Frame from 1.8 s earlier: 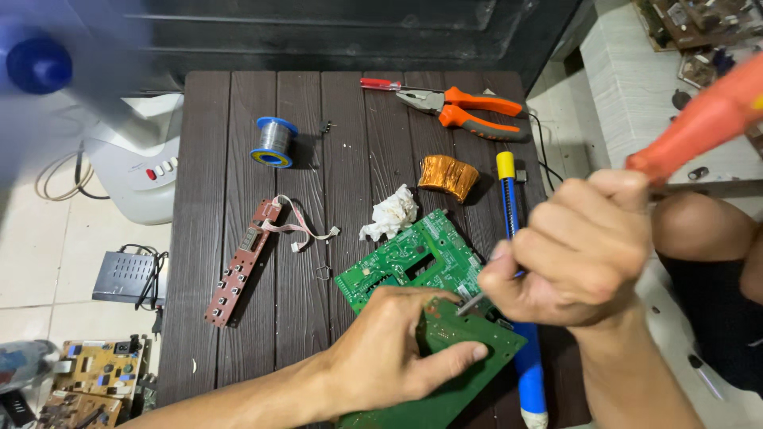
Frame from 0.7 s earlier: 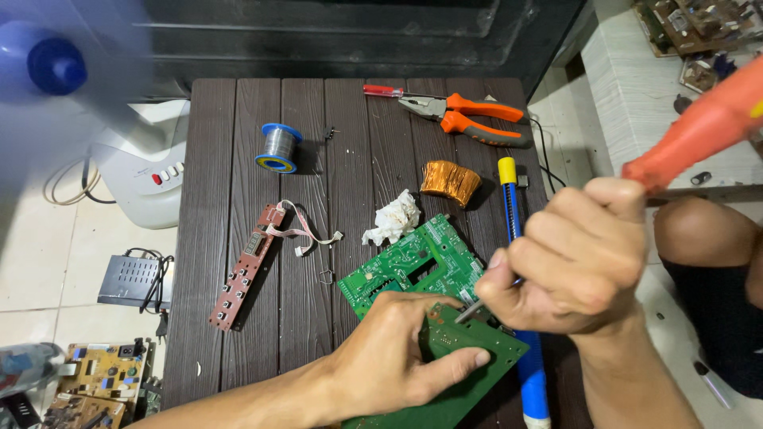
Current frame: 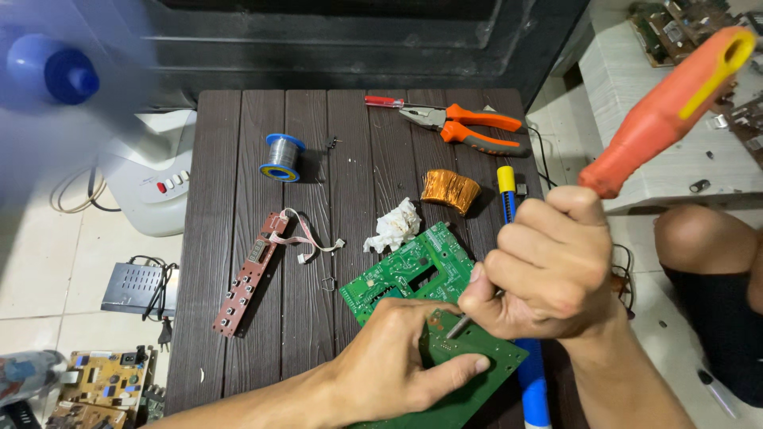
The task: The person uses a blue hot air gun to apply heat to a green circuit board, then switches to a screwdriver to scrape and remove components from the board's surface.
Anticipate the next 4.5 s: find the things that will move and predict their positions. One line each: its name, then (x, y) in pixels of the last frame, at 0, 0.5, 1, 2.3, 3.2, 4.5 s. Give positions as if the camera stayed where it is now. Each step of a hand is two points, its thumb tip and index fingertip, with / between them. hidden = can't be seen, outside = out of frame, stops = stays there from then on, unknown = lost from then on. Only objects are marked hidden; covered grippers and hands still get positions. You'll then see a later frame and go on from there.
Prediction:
large orange-handled screwdriver: (597, 184) (603, 179) (614, 174) (631, 176) (675, 309) (365, 201)
olive-green circuit board with copper pads: (440, 390) (439, 390) (437, 390) (440, 392) (377, 375) (376, 369)
left hand: (486, 362)/(459, 355) (485, 362)/(452, 356) (482, 362)/(454, 355) (486, 364)/(449, 358) (444, 325)/(421, 343) (450, 335)/(429, 319)
right hand: (487, 253)/(523, 286) (484, 255)/(519, 286) (484, 255)/(521, 286) (496, 255)/(534, 284) (623, 291)/(619, 269) (525, 329)/(555, 343)

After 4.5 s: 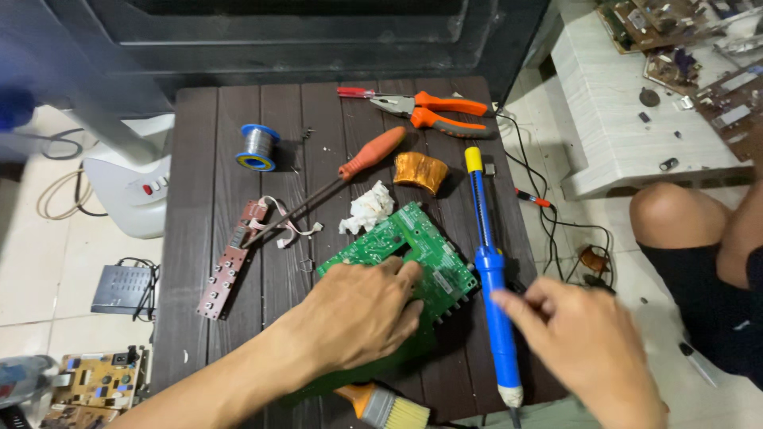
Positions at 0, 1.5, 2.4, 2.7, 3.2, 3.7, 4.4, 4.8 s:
olive-green circuit board with copper pads: (352, 340) (370, 338) (370, 338) (361, 323) stops
blue desoldering gun with yellow cap: (491, 271) (522, 393) (565, 361) (756, 316) (661, 235) (593, 212) (559, 217) (549, 216)
left hand: (420, 303)/(401, 290) (460, 354)/(514, 289) (404, 329)/(454, 279) (438, 371)/(432, 255) (420, 364)/(431, 260) (432, 366)/(439, 288) (431, 355)/(437, 284) (431, 354)/(438, 284)
right hand: (492, 294)/(523, 307) (508, 404)/(518, 368) (540, 388)/(552, 362) (714, 326)/(705, 292) (645, 221)/(609, 206) (585, 212)/(587, 179) (556, 221)/(566, 186) (545, 220)/(556, 186)

